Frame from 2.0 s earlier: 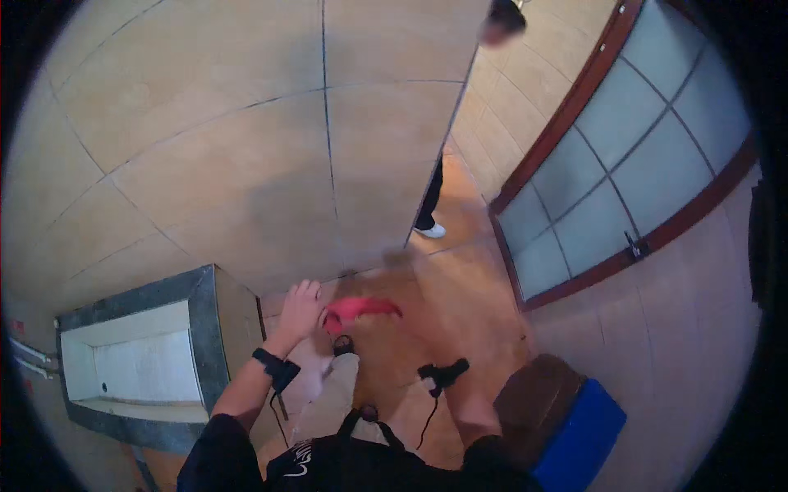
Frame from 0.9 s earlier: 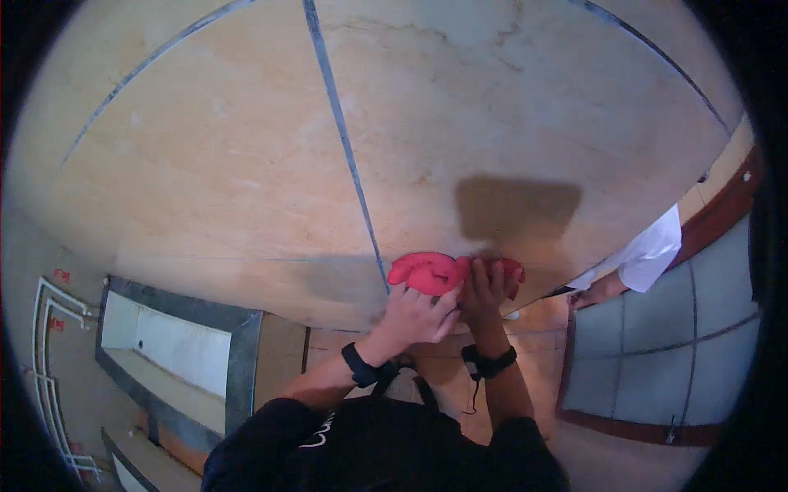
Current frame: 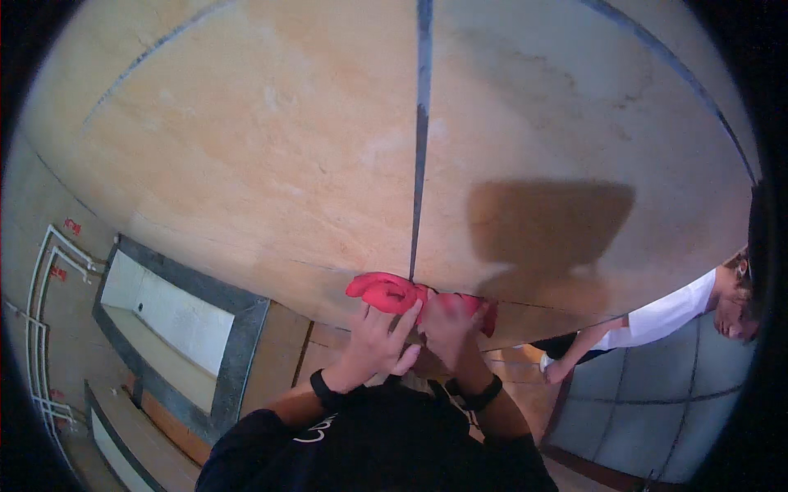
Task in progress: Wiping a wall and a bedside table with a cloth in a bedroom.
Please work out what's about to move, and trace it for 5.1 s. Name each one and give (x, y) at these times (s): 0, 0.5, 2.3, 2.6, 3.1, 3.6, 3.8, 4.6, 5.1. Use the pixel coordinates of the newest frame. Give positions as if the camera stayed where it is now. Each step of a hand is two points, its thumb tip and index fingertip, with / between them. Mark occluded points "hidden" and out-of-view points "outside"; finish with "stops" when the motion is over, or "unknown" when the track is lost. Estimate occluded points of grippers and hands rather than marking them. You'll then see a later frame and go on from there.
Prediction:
red cloth: (420, 300) (383, 200) (573, 287) (545, 301) (574, 289) (580, 324) (575, 337) (539, 406) (599, 473)
left hand: (421, 342)/(418, 295) (401, 263)/(369, 179) (524, 328)/(564, 296) (501, 312)/(511, 301) (540, 317)/(561, 296) (547, 331)/(570, 321) (543, 347)/(563, 338) (530, 389)/(536, 388) (590, 443)/(590, 440)
right hand: (425, 315)/(423, 300) (398, 224)/(392, 192) (589, 318)/(645, 299) (561, 312)/(609, 302) (597, 311)/(642, 308) (592, 326)/(612, 321) (586, 330)/(601, 333) (550, 418)/(543, 420) (601, 485)/(601, 485)

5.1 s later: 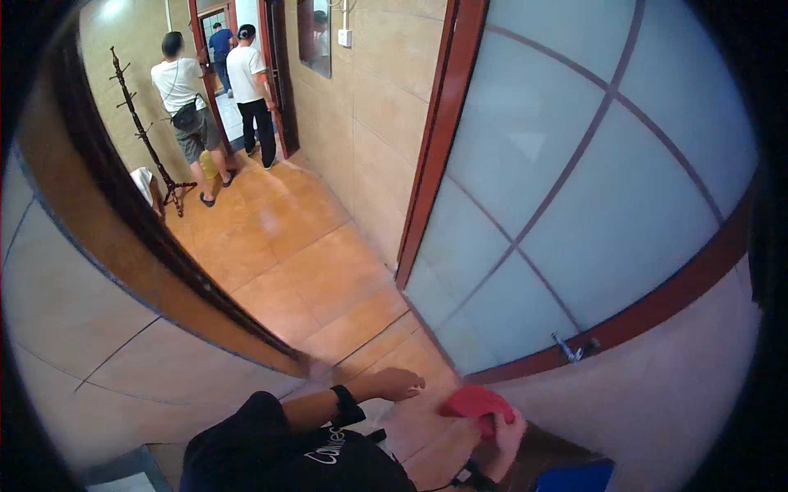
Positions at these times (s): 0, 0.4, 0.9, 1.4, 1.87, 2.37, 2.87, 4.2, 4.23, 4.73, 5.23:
red cloth: (478, 405) (605, 391) (609, 358) (595, 370) (554, 381) (568, 458) (580, 419) (568, 418) (570, 417) (572, 400) (560, 423)
frosted glass door with wooden frame: (557, 176) (557, 176) (552, 153) (526, 170) (480, 219) (418, 284) stops
left hand: (417, 395)/(420, 390) (521, 368)/(533, 353) (561, 365)/(563, 348) (537, 379)/(534, 368) (486, 403)/(485, 394) (391, 457)/(388, 454) (486, 447)/(483, 447) (512, 398)/(509, 390) (514, 397)/(511, 389) (520, 431)/(520, 421) (497, 447)/(491, 442)
right hand: (497, 412)/(500, 409) (590, 375)/(594, 372) (620, 355)/(622, 346) (606, 366)/(603, 350) (576, 375)/(575, 357) (574, 445)/(574, 440) (586, 419)/(587, 412) (577, 409)/(576, 405) (579, 407)/(578, 403) (581, 391)/(581, 385) (570, 411)/(570, 404)

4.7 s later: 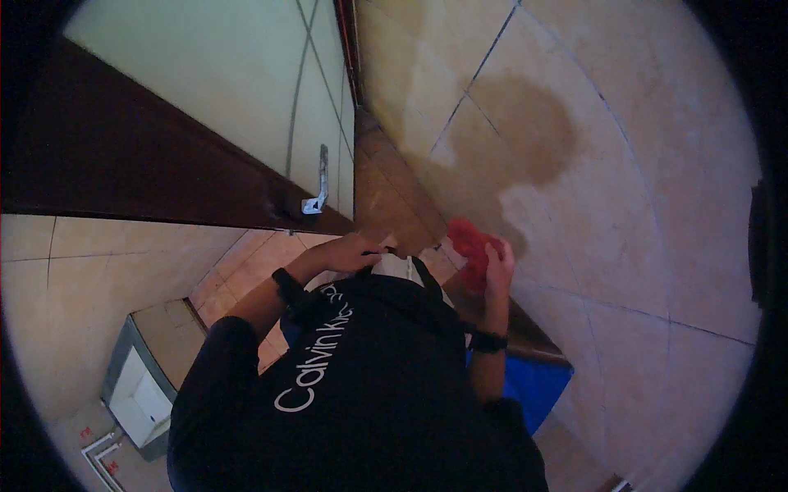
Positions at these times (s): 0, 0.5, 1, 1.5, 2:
red cloth: (474, 251) (454, 275) (405, 285) (433, 340) (415, 295)
left hand: (379, 259)/(390, 249) (360, 274)/(368, 270) (315, 297)/(316, 292) (309, 287)/(303, 288) (323, 270)/(315, 268)
right hand: (486, 244)/(489, 237) (468, 264)/(472, 256) (405, 312)/(415, 302) (418, 350)/(423, 348) (420, 309)/(426, 310)

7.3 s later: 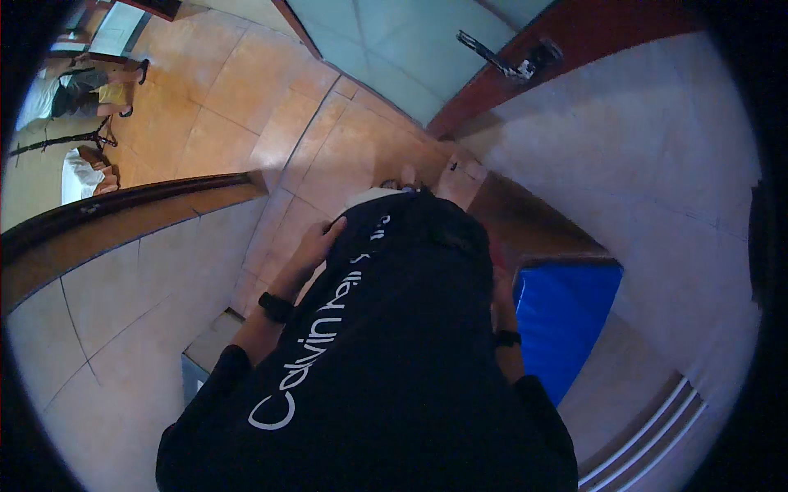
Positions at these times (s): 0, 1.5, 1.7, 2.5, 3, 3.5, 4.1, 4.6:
red cloth: (496, 256) (490, 245) (487, 244) (518, 253) (520, 259) (486, 234) (425, 226) (506, 202)
left hand: (343, 221)/(342, 235) (332, 242)/(330, 234) (350, 251)/(350, 235) (443, 267)/(432, 264) (447, 260)/(436, 260) (452, 230)/(433, 232) (398, 216)/(399, 216) (399, 302)/(393, 283)
right hand: (492, 264)/(486, 259) (474, 258)/(475, 261) (481, 256)/(478, 258) (512, 271)/(513, 277) (500, 313)/(503, 296) (482, 290)/(483, 274) (468, 311)/(470, 291) (503, 277)/(502, 253)

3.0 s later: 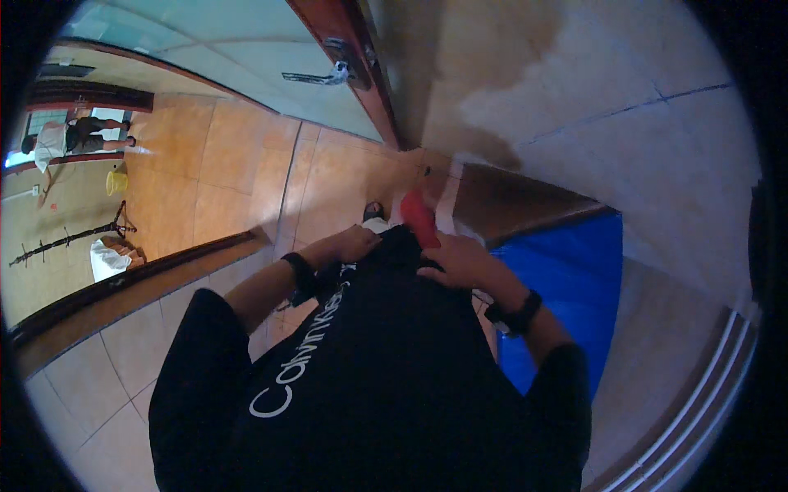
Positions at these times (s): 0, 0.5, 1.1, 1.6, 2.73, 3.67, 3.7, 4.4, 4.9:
red cloth: (419, 219) (391, 211) (311, 222) (368, 179) (495, 205) (549, 285) stops
left hand: (379, 245)/(376, 249) (370, 218)/(362, 225) (324, 222)/(331, 221) (309, 284)/(314, 272) (315, 292)/(315, 279) (359, 288)/(358, 271) (360, 288)/(361, 269) (354, 290)/(344, 267) (333, 292)/(326, 271)
right hand: (422, 276)/(430, 260) (401, 259)/(403, 245) (349, 275)/(353, 258) (379, 238)/(380, 218) (515, 237)/(519, 235) (406, 304)/(403, 271) (404, 303)/(402, 271) (368, 296)/(376, 272) (387, 318)/(400, 300)

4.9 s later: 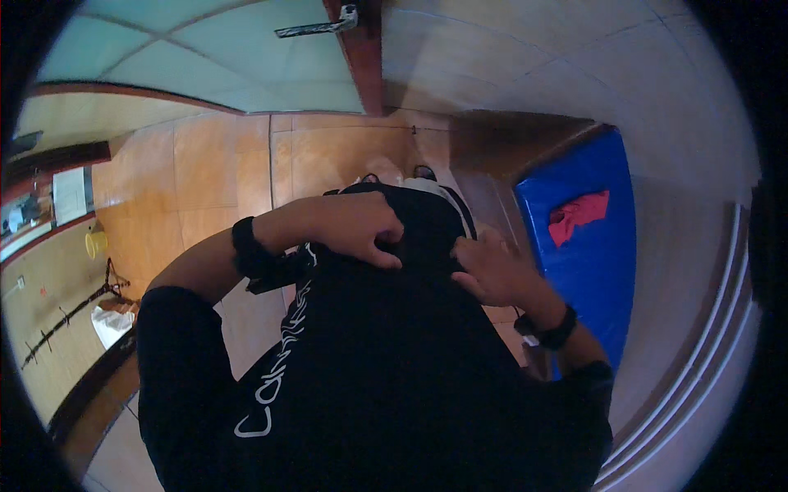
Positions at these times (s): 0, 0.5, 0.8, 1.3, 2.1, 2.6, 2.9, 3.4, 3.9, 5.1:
left hand: (395, 269)/(375, 249) (468, 290)/(441, 259) (475, 281)/(447, 251) (429, 258)/(410, 237) (393, 278)/(392, 257) (365, 302)/(359, 283) (361, 318)/(358, 299) (304, 317)/(296, 311) (288, 309)/(282, 307) (343, 276)/(353, 272)
right hand: (452, 280)/(457, 259) (486, 282)/(482, 269) (513, 273)/(509, 269) (517, 283)/(515, 275) (395, 274)/(398, 254) (425, 282)/(419, 257) (413, 272)/(405, 250) (332, 319)/(351, 296) (338, 303)/(356, 284) (571, 199)/(575, 195)

